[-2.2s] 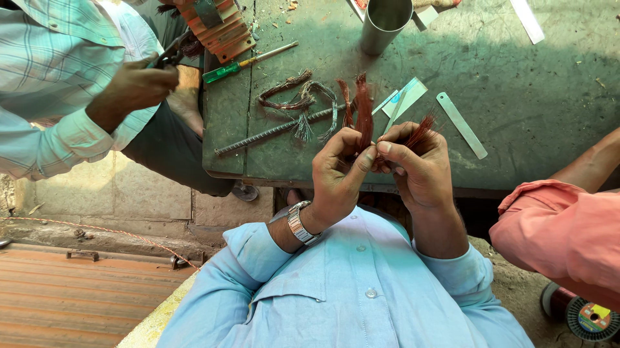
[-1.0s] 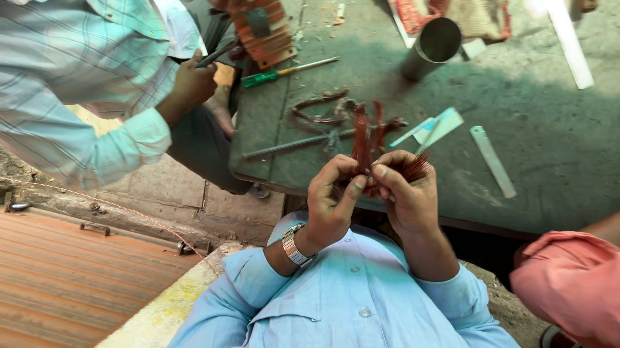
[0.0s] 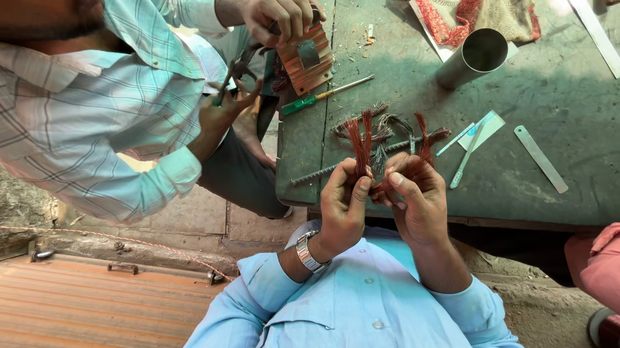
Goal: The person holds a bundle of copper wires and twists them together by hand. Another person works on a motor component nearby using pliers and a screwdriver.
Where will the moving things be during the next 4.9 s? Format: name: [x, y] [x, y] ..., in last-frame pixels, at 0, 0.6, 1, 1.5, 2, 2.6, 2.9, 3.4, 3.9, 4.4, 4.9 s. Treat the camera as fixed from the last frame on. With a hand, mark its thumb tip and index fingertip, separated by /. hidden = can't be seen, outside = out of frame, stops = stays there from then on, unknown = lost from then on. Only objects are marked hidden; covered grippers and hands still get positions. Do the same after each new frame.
frayed copper wire bundle: [378, 186] [378, 188] [377, 186] [374, 194] [372, 207] [374, 211] [375, 209] [363, 208] [363, 206] [368, 207] [366, 213]
left hand: [368, 180]/[371, 175] [371, 179]/[373, 177] [371, 178]/[372, 175] [370, 188]/[368, 186] [369, 201]/[367, 199] [371, 206]/[367, 204] [369, 206]/[364, 204] [354, 202]/[356, 196] [360, 208]/[357, 205] [362, 206]/[361, 203] [360, 204]/[359, 198]
right hand: [397, 177]/[394, 174] [392, 177]/[390, 160] [387, 170]/[387, 164] [387, 183]/[394, 176] [380, 195]/[381, 188] [381, 199]/[384, 185] [382, 195]/[382, 188] [381, 194]/[378, 191] [370, 200]/[369, 192] [376, 198]/[375, 192] [386, 204]/[386, 205]

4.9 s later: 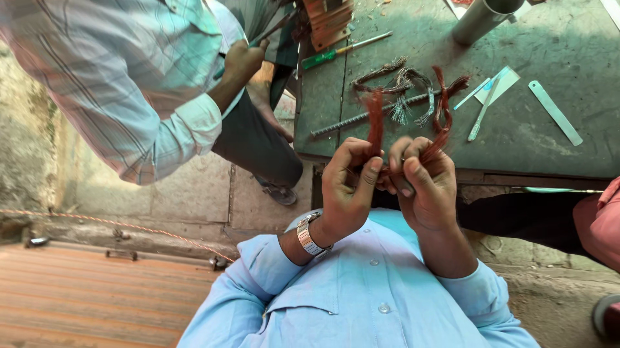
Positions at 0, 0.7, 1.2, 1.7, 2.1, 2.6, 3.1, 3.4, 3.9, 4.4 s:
right hand: [407, 161]/[407, 163] [404, 152]/[395, 145] [396, 155]/[392, 150] [394, 154]/[388, 149] [396, 153]/[391, 147] [395, 151]/[392, 145] [401, 157]/[403, 151] [397, 155]/[394, 147] [397, 154]/[395, 149] [396, 154]/[397, 152]

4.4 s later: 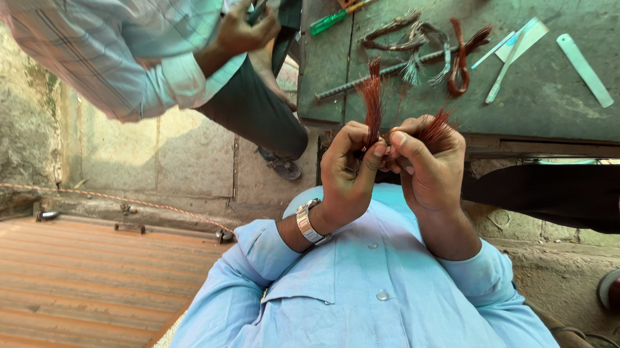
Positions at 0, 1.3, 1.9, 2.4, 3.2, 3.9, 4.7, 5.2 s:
right hand: [399, 136]/[400, 133] [402, 136]/[400, 121] [411, 133]/[408, 133] [398, 140]/[399, 129] [401, 137]/[399, 130] [401, 135]/[400, 130] [396, 138]/[394, 135] [398, 144]/[399, 125]

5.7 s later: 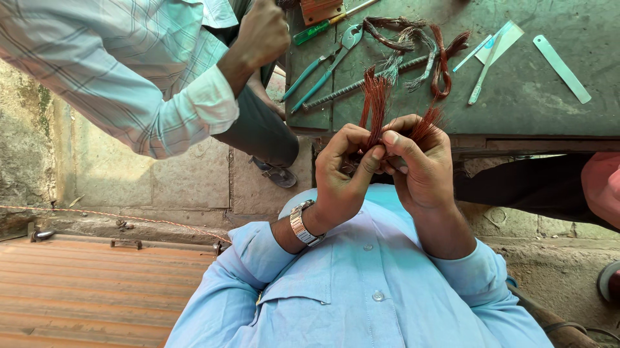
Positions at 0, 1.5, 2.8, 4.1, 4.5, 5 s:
right hand: [393, 135]/[391, 131] [397, 140]/[389, 130] [391, 140]/[387, 137] [388, 141]/[385, 137] [395, 141]/[395, 144] [383, 145]/[383, 139]

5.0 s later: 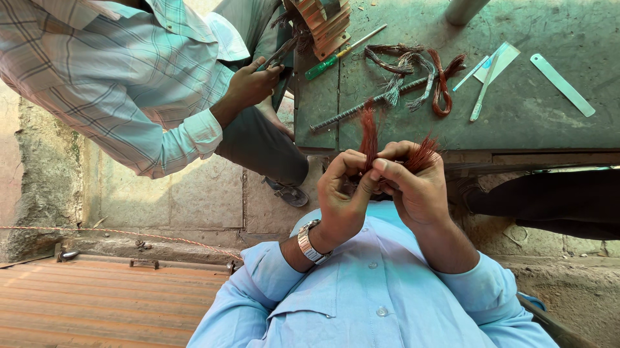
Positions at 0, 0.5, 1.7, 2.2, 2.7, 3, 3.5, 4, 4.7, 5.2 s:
right hand: [382, 164]/[382, 157] [389, 157]/[384, 152] [382, 160]/[384, 154] [388, 154]/[384, 148] [391, 155]/[381, 144] [391, 155]/[380, 144] [386, 154]/[380, 150] [391, 153]/[395, 157] [389, 153]/[386, 150] [397, 152]/[400, 158]

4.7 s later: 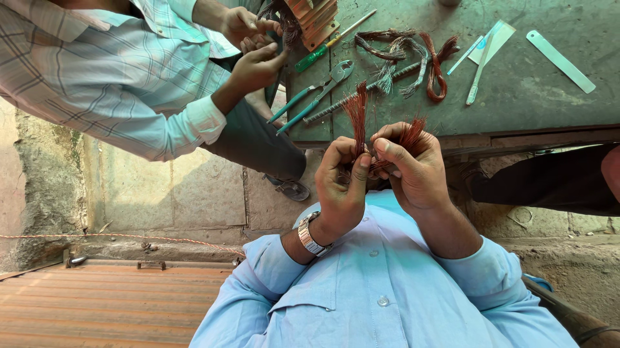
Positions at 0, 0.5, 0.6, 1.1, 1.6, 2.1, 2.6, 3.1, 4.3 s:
right hand: [383, 143]/[380, 139] [390, 141]/[394, 147] [384, 146]/[393, 147] [385, 142]/[384, 135] [388, 139]/[386, 134] [397, 142]/[395, 145] [380, 147]/[379, 143] [378, 146]/[380, 141] [382, 142]/[381, 134]

